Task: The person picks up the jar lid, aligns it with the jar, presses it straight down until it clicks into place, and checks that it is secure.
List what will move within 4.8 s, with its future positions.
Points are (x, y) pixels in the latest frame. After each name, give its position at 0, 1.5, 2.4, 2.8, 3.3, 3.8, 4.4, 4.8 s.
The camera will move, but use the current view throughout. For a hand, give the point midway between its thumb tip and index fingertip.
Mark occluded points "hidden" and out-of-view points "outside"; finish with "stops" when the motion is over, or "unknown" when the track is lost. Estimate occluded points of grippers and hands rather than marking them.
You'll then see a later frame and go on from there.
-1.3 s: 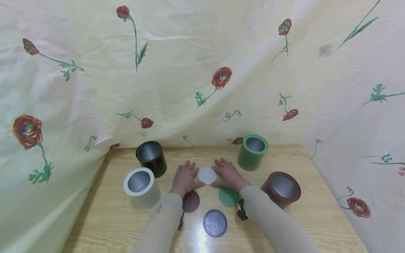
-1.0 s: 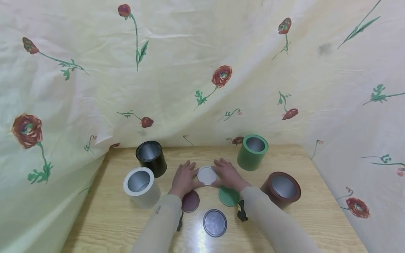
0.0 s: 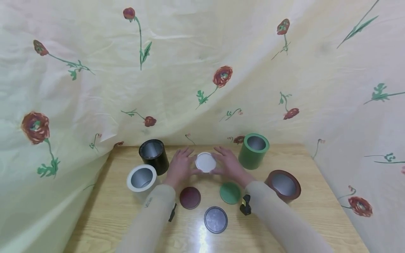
white round lid: (206, 162) (173, 157) (155, 163) (151, 166) (146, 170) (143, 174) stops
left hand: (206, 164) (173, 160) (153, 166) (150, 168) (146, 172) (143, 177) stops
right hand: (217, 163) (187, 158) (168, 163) (164, 164) (159, 169) (156, 173) stops

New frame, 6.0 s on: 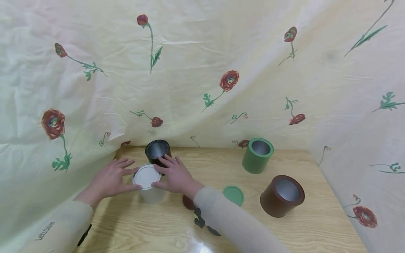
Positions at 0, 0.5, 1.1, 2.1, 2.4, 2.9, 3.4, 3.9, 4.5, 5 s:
left hand: (146, 179) (149, 176) (149, 177) (150, 177) (154, 174) (170, 168) (185, 167) (192, 173) (198, 182) (199, 192)

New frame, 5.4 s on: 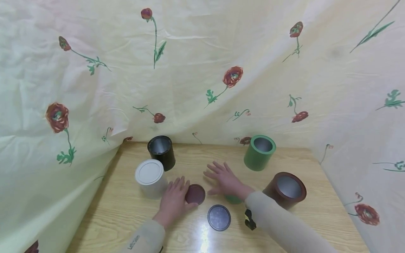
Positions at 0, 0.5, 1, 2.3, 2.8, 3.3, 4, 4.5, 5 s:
dark red round lid: (195, 195) (195, 195) (195, 195) (197, 194) (200, 188) (204, 179) (207, 169) (211, 166) (218, 164)
left hand: (199, 194) (199, 196) (197, 197) (200, 197) (203, 191) (206, 181) (210, 171) (214, 167) (220, 165)
right hand: (213, 183) (211, 188) (209, 191) (208, 194) (212, 187) (216, 180) (220, 170) (225, 167) (232, 165)

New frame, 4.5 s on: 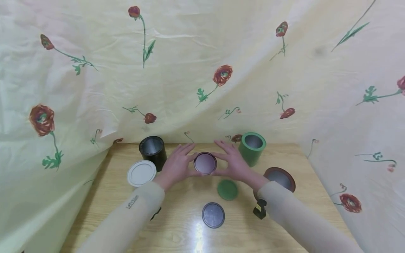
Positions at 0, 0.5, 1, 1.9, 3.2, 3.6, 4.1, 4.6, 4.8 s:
dark red round lid: (205, 164) (211, 162) (220, 160) (238, 161) (259, 168) (266, 171) (274, 175) (277, 178) (277, 179)
left hand: (207, 165) (214, 163) (221, 161) (240, 162) (262, 169) (269, 172) (277, 176) (280, 180) (280, 180)
right hand: (218, 164) (224, 162) (232, 161) (251, 162) (272, 171) (280, 174) (289, 177) (292, 180) (292, 181)

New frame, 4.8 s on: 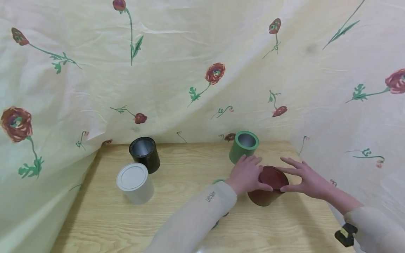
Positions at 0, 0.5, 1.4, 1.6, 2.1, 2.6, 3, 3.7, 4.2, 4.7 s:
left hand: (274, 179) (274, 180) (274, 178) (273, 178) (273, 180) (274, 178) (267, 170) (234, 162) (224, 165) (219, 169)
right hand: (286, 180) (287, 180) (284, 178) (283, 178) (283, 179) (283, 178) (282, 172) (254, 165) (243, 169) (234, 172)

